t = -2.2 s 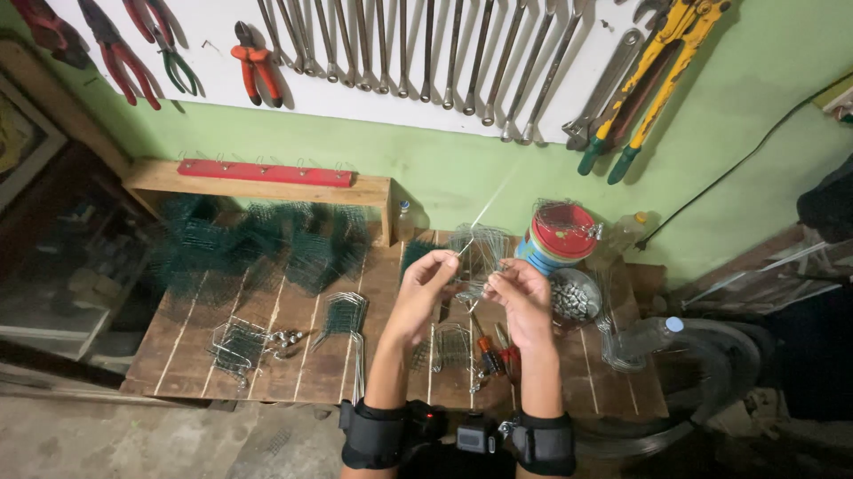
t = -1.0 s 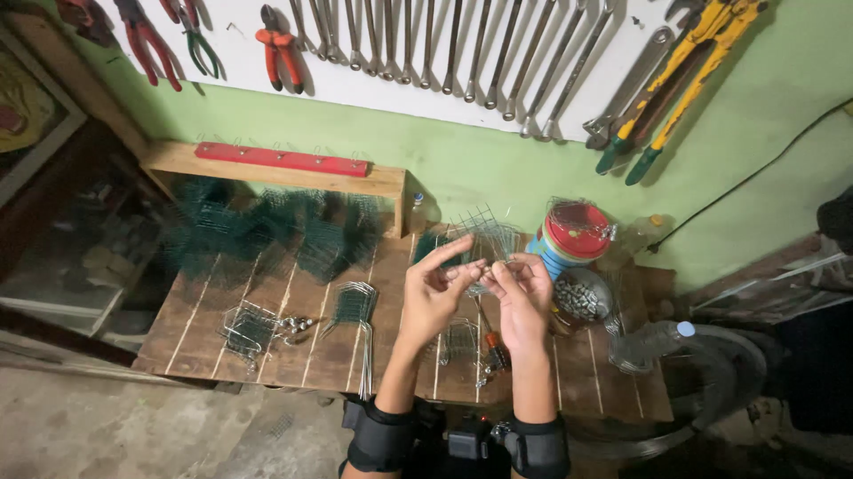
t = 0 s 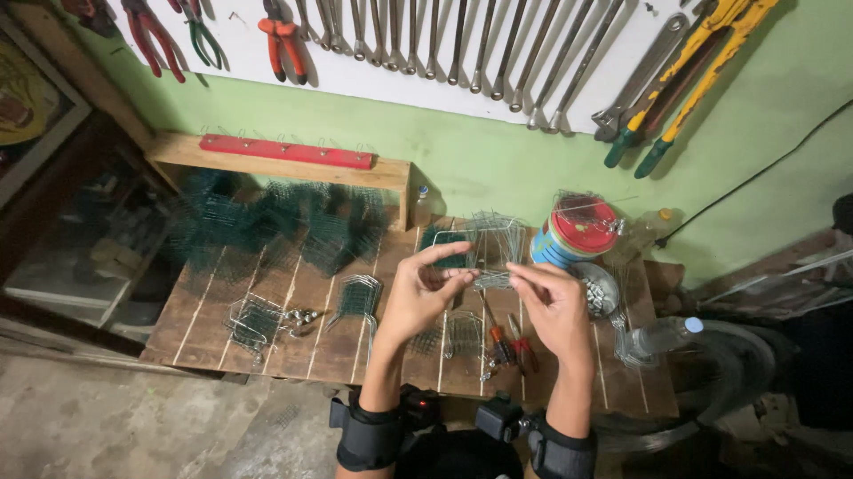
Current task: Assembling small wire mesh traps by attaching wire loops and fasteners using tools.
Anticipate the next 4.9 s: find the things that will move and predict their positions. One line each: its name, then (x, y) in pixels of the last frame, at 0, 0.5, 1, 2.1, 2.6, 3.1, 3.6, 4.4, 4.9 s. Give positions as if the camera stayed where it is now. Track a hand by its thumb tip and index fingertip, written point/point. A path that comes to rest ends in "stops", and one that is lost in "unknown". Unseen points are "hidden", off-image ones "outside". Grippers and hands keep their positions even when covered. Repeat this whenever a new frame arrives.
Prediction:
left hand: (467, 277)/(470, 245) (479, 278)/(475, 246) (483, 275)/(480, 243) (484, 274)/(478, 240) (484, 277)/(476, 242) (485, 282)/(479, 249) (478, 282)/(471, 247) (477, 287)/(474, 252) (466, 280)/(466, 245)

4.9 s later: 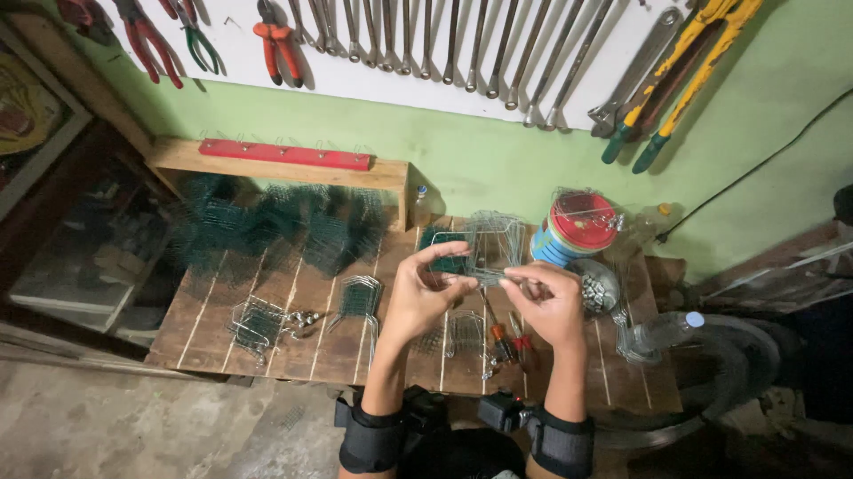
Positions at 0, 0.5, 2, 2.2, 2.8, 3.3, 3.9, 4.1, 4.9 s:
bent wire frame with mesh panel: (469, 253) (472, 249) (471, 245) (470, 245) (467, 245) (439, 251) (379, 265) (376, 247) (421, 228)
red-handled long-nose pliers: (522, 343) (522, 343) (522, 343) (522, 343) (522, 343) (522, 343) (519, 348) (515, 331) (542, 253)
left hand: (465, 282)/(465, 247) (469, 275)/(468, 242) (473, 271)/(466, 238) (474, 271)/(464, 239) (473, 269)/(461, 238) (443, 273)/(431, 246) (392, 283)/(378, 263) (388, 270)/(374, 250) (427, 250)/(409, 221)
right hand: (507, 283)/(510, 272) (509, 269)/(514, 258) (513, 265)/(526, 263) (513, 264)/(527, 263) (515, 261)/(524, 259) (535, 273)/(536, 269) (513, 330)/(528, 343) (517, 342)/(519, 336) (568, 243)/(546, 246)

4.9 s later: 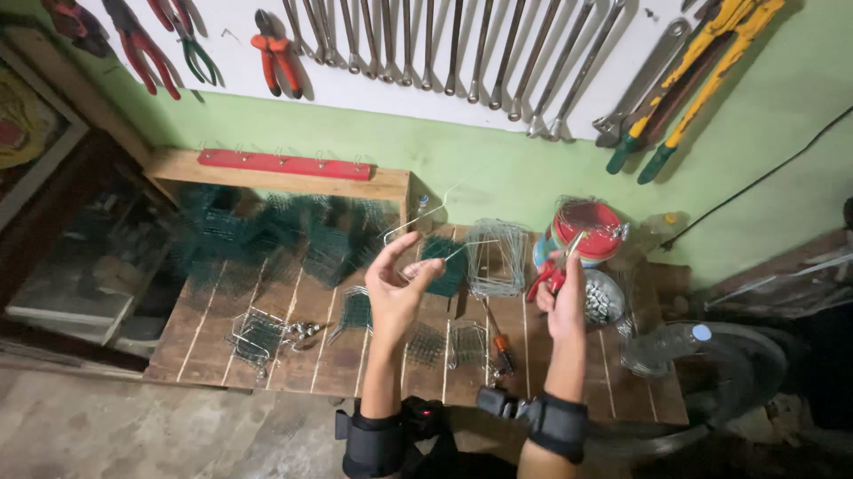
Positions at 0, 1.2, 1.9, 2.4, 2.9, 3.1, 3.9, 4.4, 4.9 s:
bent wire frame with mesh panel: (429, 242) (459, 245) (472, 270) (459, 265) (439, 263) (442, 264) (449, 262) (459, 264) (472, 267)
red-handled long-nose pliers: (553, 269) (510, 281) (507, 299) (502, 294) (483, 297) (483, 296) (492, 297) (495, 299) (508, 300)
left hand: (435, 265)/(417, 234) (467, 279)/(453, 246) (460, 301)/(457, 269) (454, 296)/(447, 261) (441, 281)/(434, 257) (442, 283)/(438, 260) (455, 286)/(443, 258) (461, 293)/(449, 259) (472, 296)/(465, 262)
right hand: (578, 255)/(555, 257) (505, 277)/(511, 264) (495, 295)/(505, 286) (493, 285)/(498, 280) (466, 295)/(459, 278) (467, 295)/(462, 285) (476, 292)/(467, 282) (477, 285)/(471, 280) (492, 282)/(489, 281)

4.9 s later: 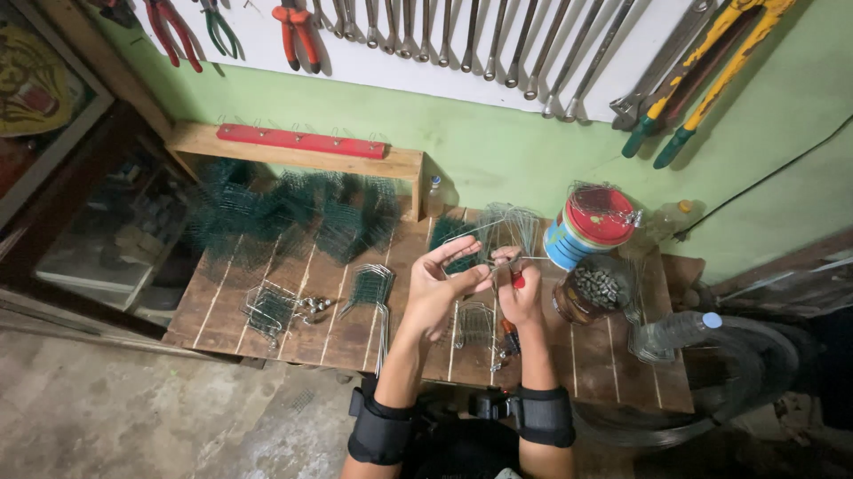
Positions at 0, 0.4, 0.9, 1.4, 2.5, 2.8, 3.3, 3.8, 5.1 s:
bent wire frame with mesh panel: (480, 245) (495, 249) (491, 243) (494, 248) (495, 262) (494, 257) (482, 242) (478, 247) (490, 262)
red-handled long-nose pliers: (514, 274) (524, 274) (535, 264) (530, 269) (526, 276) (527, 274) (546, 270) (542, 258) (537, 262)
left hand: (479, 271)/(473, 239) (490, 275)/(485, 243) (483, 267)/(479, 237) (483, 268)/(481, 240) (480, 272)/(490, 253) (476, 269)/(484, 250) (479, 267)/(470, 234) (485, 264)/(476, 257) (480, 282)/(480, 252)
right hand: (499, 261)/(496, 260) (509, 255)/(506, 249) (518, 259)/(517, 241) (522, 270)/(520, 257) (521, 275)/(519, 268) (514, 271)/(518, 256) (519, 259)/(519, 256) (514, 250)/(516, 248) (515, 267)/(510, 265)

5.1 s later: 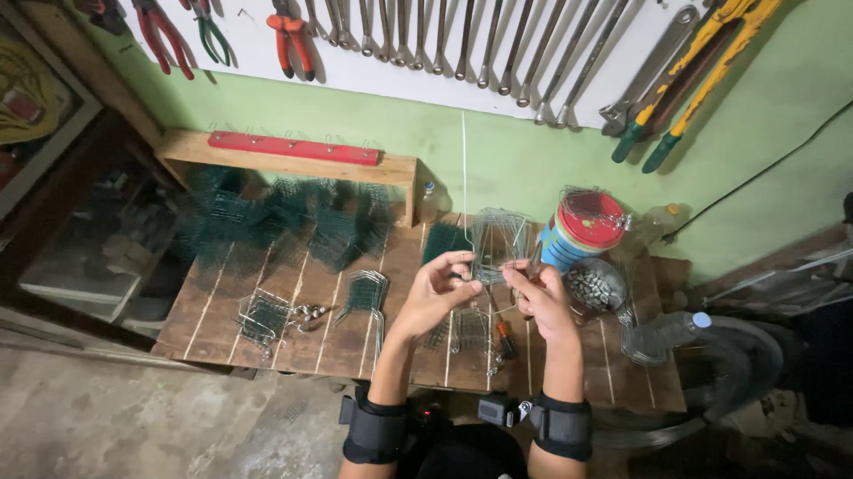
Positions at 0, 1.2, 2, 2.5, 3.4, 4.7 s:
bent wire frame with mesh panel: (485, 269) (493, 275) (484, 260) (476, 261) (487, 260) (464, 245)
red-handled long-nose pliers: (532, 269) (544, 269) (544, 271) (540, 271) (558, 266) (510, 284)
left hand: (476, 289)/(475, 258) (481, 275)/(477, 272) (469, 267)/(456, 267) (472, 272)/(459, 273) (490, 280)/(482, 275) (459, 259)/(448, 261)
right hand: (510, 273)/(505, 272) (522, 261)/(516, 265) (515, 271)/(513, 267) (532, 257)/(523, 257) (542, 249)/(536, 258) (493, 275)/(496, 264)

